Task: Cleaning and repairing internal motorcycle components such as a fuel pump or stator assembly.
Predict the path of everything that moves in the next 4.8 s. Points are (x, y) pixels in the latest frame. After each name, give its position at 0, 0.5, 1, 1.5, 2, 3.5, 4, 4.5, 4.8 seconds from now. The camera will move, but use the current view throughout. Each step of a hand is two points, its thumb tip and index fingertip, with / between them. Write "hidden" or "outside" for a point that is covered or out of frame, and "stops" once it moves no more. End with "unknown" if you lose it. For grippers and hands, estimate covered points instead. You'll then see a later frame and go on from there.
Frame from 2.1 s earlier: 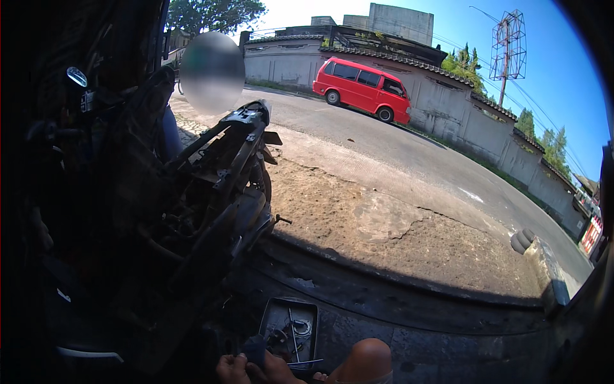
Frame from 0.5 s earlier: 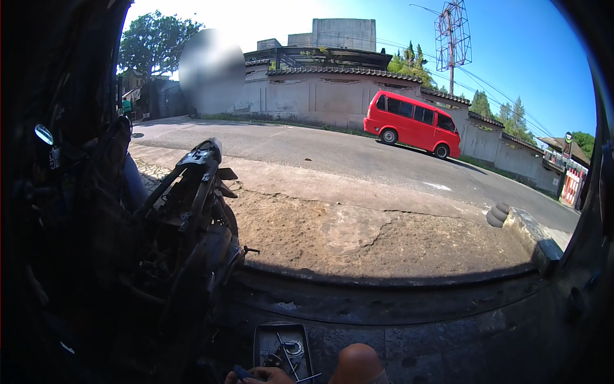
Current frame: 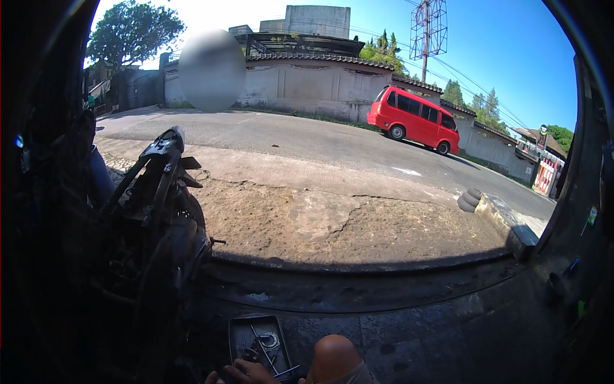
blue cloth rag: (233, 372) (240, 368) outside outside hidden (129, 379) outside stops
silver cylindrical fuel pump motor: hidden outside outside (198, 357) hidden (304, 312) (270, 339) (273, 340) (274, 342)
left hand: (221, 381)/(217, 373) outside outside (219, 370)/(176, 354) outside (141, 375)/(144, 383) (248, 334)/(248, 335) (266, 338)/(266, 342) (269, 340)/(267, 343)
right hand: (226, 369)/(236, 373) (215, 381)/(216, 370) (134, 374)/(137, 366) (198, 368)/(193, 360) (274, 296)/(280, 315) (293, 311)/(296, 315) (274, 341)/(272, 337) (275, 343)/(276, 336) (276, 346)/(278, 339)

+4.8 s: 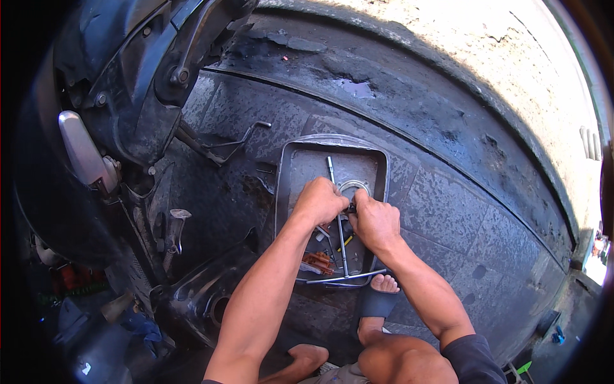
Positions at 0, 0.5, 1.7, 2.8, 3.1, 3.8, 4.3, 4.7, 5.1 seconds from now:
silver cylindrical fuel pump motor: (352, 206) (352, 207) (360, 235) (357, 274) (367, 290) (500, 360) (511, 315) (415, 225) (395, 215)
fuel pump mounting cap with red wires: (321, 231) (321, 231) (321, 231) (321, 231) (321, 231) (321, 231) (321, 231) (321, 231) (318, 216)
left hand: (346, 203)/(338, 203) (341, 203)/(336, 204) (330, 234)/(331, 229) (337, 267)/(340, 264) (349, 286)/(352, 284) (484, 370)/(485, 358) (501, 325)/(502, 311) (306, 229)/(303, 225) (320, 223)/(307, 212)
right hand: (353, 214)/(362, 203) (355, 213)/(363, 200) (357, 249)/(351, 222) (354, 281)/(354, 259) (361, 299)/(362, 278) (484, 361)/(500, 348) (518, 319)/(516, 298) (423, 224)/(412, 213) (400, 214)/(391, 204)

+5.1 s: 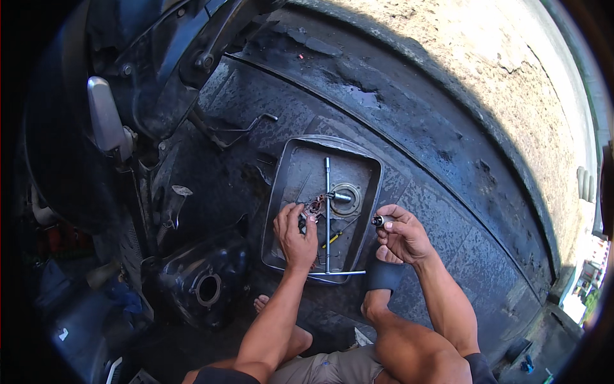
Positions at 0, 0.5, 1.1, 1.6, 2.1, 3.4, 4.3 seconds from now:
silver cylindrical fuel pump motor: (382, 222) (352, 219) (347, 216) (348, 217) (349, 216) (347, 219) (349, 200)
left hand: (311, 218)/(301, 206) (317, 217)/(315, 212) (323, 223)/(324, 218) (326, 223)/(326, 217) (326, 223)/(326, 218) (328, 225)/(328, 221) (331, 216)/(328, 203)
right hand: (387, 222)/(380, 211) (357, 219)/(353, 206) (350, 221)/(349, 205) (351, 221)/(351, 205) (351, 222)/(351, 206) (345, 225)/(344, 212) (346, 203)/(346, 193)

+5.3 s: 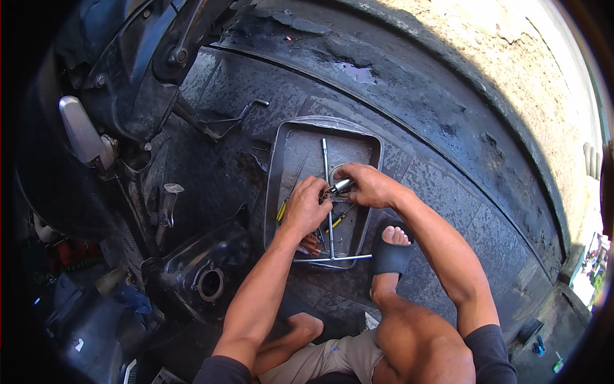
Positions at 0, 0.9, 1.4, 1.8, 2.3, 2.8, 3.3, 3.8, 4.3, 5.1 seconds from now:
silver cylindrical fuel pump motor: (342, 185) (346, 200) (349, 207) (349, 210) (347, 213) (349, 215) (347, 215) (344, 217) (342, 215) (338, 214)
silver cylindrical fuel pump motor: hidden (342, 210) (343, 216) (343, 219) (340, 222) (341, 224) (341, 224) (339, 225) (336, 223) hidden
fuel pump mounting cap with red wires: hidden (312, 199) (301, 205) (304, 207) (304, 207) (302, 209) (302, 208) (303, 207) (302, 207) (298, 204)
left hand: (326, 199)/(324, 189) (315, 209)/(309, 187) (328, 219)/(328, 210) (327, 222)/(328, 215) (326, 225)/(326, 221) (330, 226)/(328, 223) (328, 226)/(326, 224) (326, 226)/(325, 225) (321, 223)/(320, 222) (321, 218)/(320, 213)
right hand: (350, 195)/(339, 179) (348, 221)/(351, 208) (344, 223)/(347, 219) (344, 227)/(346, 221) (341, 230)/(342, 222) (344, 231)/(345, 222) (341, 232)/(343, 222) (341, 232)/(340, 220) (341, 228)/(339, 215) (341, 225)/(339, 209)

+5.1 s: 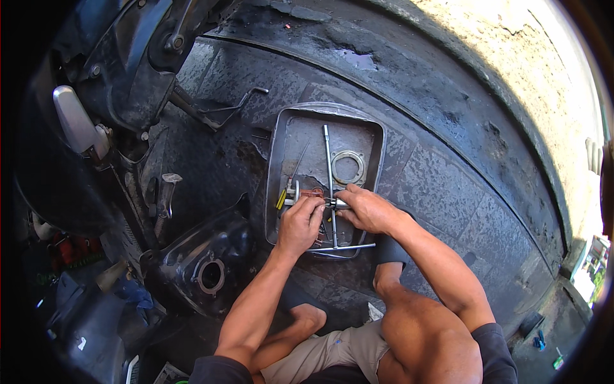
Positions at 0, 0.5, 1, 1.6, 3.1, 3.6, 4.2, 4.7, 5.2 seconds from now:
left hand: (322, 207)/(321, 201) (321, 206)/(321, 201) (321, 205)/(322, 199) (322, 206)/(323, 201) (326, 213)/(327, 206) (327, 214)/(328, 206) (328, 216)/(328, 213) (328, 220)/(327, 217) (327, 221)/(324, 219)
right hand: (343, 213)/(340, 197) (343, 213)/(339, 191) (343, 211)/(337, 190) (340, 213)/(335, 192) (347, 212)/(342, 202) (344, 212)/(345, 209) (344, 208)/(343, 211) (344, 214)/(343, 215) (341, 218)/(342, 217)

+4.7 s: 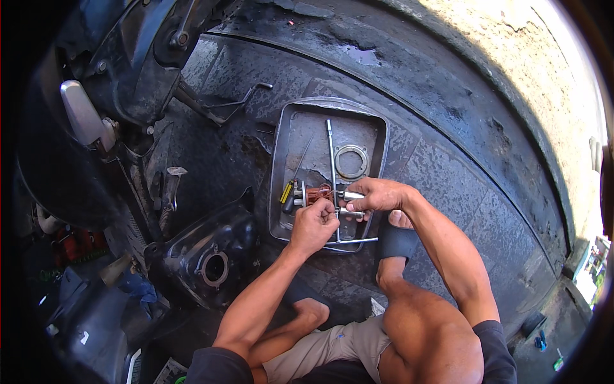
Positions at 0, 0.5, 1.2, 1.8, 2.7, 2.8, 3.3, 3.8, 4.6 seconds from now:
left hand: (332, 214)/(330, 211) (331, 215)/(328, 213) (326, 208)/(326, 206) (328, 203)/(328, 198) (326, 203)/(329, 195) (327, 203)/(330, 195) (326, 203)/(329, 196) (332, 207)/(335, 200) (317, 203)/(319, 193)
right hand: (347, 208)/(347, 209) (344, 211)/(346, 211) (357, 203)/(351, 193) (353, 209)/(347, 196) (344, 211)/(346, 207) stops

